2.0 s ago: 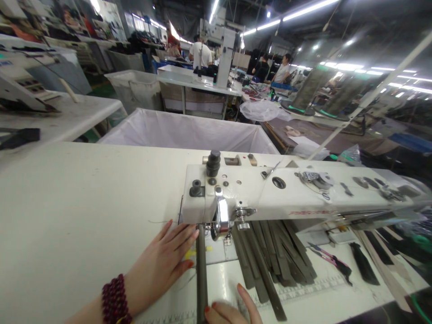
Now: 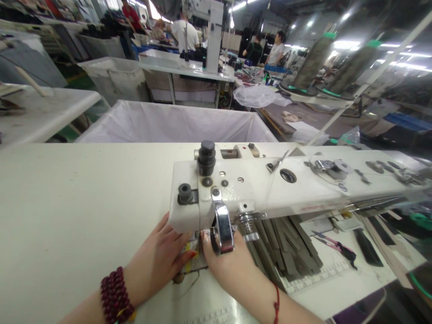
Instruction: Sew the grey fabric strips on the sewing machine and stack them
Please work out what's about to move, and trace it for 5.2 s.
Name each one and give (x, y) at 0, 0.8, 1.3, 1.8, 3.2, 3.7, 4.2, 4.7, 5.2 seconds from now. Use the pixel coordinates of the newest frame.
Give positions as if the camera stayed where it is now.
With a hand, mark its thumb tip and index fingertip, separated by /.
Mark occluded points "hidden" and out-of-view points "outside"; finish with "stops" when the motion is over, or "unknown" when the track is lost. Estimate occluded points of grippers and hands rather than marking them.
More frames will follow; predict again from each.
grey fabric strip: hidden hidden hidden (144, 231) outside hidden hidden hidden hidden
left hand: (191, 248)/(198, 237) (190, 246)/(199, 236) (188, 218)/(196, 221) (156, 229)/(160, 233) outside unknown
right hand: (210, 239)/(203, 235) (210, 237)/(204, 233) (209, 235)/(205, 233) (199, 294)/(192, 291) outside unknown

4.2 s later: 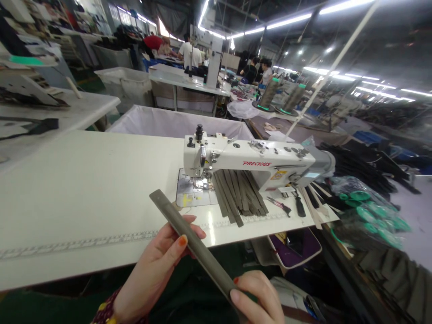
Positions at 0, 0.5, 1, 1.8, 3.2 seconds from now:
grey fabric strip: (197, 247) (193, 243) (186, 241) (191, 238) (176, 239)
left hand: (187, 231)/(193, 218) (182, 230)/(187, 226) (178, 233)/(182, 224) (175, 229)/(179, 224) (169, 231)/(174, 230)

